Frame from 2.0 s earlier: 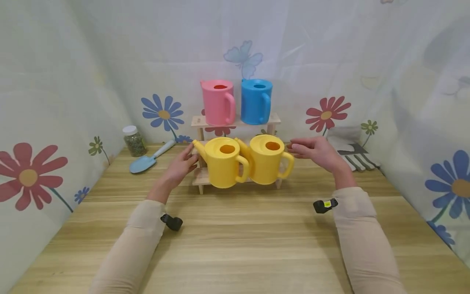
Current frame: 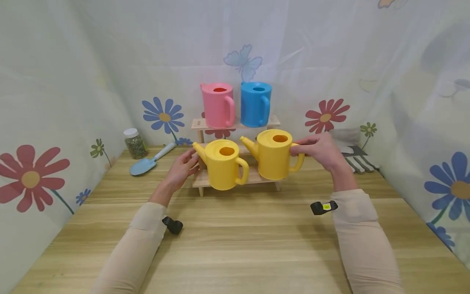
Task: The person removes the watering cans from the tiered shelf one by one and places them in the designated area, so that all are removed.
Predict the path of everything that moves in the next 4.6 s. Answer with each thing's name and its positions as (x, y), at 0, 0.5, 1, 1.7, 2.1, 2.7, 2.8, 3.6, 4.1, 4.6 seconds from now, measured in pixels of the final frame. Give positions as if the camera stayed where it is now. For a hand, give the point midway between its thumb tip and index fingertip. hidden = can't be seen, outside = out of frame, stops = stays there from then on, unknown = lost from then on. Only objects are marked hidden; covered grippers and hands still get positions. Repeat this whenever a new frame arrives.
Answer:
yellow watering can: (274, 154) (299, 150) (312, 149) (301, 145) (292, 151) (287, 145) (286, 144) stops
right hand: (285, 146) (310, 143) (323, 142) (305, 142) (295, 149) (289, 144) (287, 143) (291, 142) (283, 134) (255, 143)

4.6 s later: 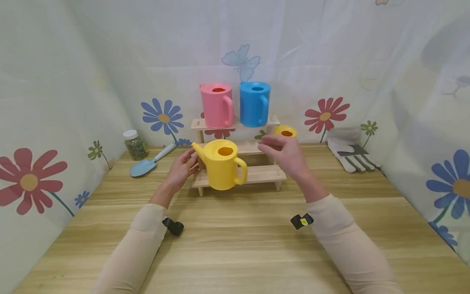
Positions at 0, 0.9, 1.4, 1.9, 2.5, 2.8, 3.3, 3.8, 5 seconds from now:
yellow watering can: (221, 164) (221, 164) (221, 164) (222, 164) (237, 151) (247, 143) (271, 131) (291, 125) (322, 132)
right hand: (254, 143) (231, 163) (230, 159) (232, 158) (248, 144) (260, 137) (284, 124) (306, 118) (328, 128)

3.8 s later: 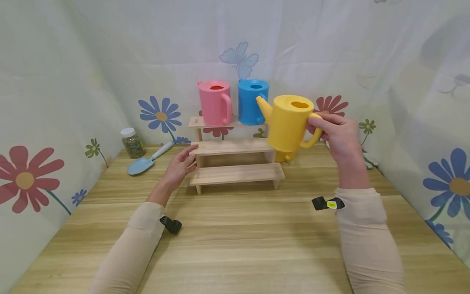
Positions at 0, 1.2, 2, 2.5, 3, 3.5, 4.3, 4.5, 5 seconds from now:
yellow watering can: (289, 123) (321, 131) (310, 145) stops
right hand: (304, 117) (326, 126) (311, 143) (310, 144) (316, 137) (310, 130) (270, 119) (263, 108) (257, 96)

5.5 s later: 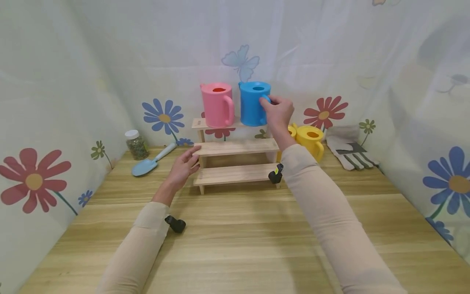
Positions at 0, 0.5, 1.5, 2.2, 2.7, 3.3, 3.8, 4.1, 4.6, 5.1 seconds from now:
blue watering can: (254, 104) (257, 103) (282, 123) (302, 135) (307, 148) (305, 162) (303, 166) (301, 165) (297, 163) (297, 163)
right hand: (259, 97) (261, 98) (291, 123) (310, 137) (315, 150) (311, 162) (307, 166) (305, 166) stops

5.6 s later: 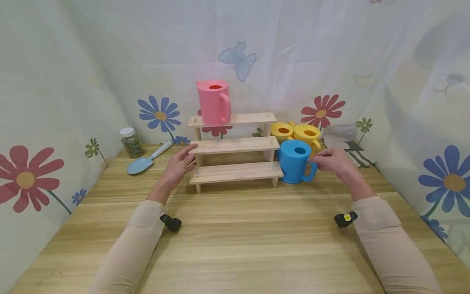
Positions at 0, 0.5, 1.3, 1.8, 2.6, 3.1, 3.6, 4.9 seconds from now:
pink watering can: (214, 102) (214, 102) (214, 102) (214, 102) (214, 102) (215, 103) (218, 104) (245, 108)
right hand: (305, 157) (311, 147) (277, 147) (246, 123) (225, 102) (221, 97) (224, 97) (255, 102)

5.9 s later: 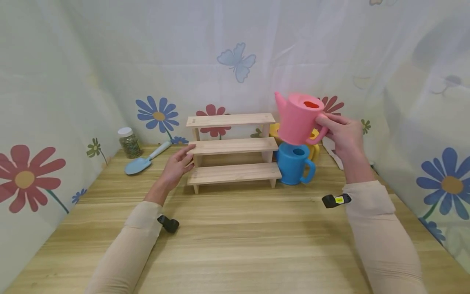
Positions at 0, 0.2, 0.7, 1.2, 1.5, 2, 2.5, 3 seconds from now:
pink watering can: (300, 119) (307, 124) (327, 130) (345, 141) (342, 150) (331, 163) (325, 167) (323, 167)
right hand: (312, 115) (320, 120) (340, 127) (358, 139) (355, 151) (343, 163) (335, 169) unknown

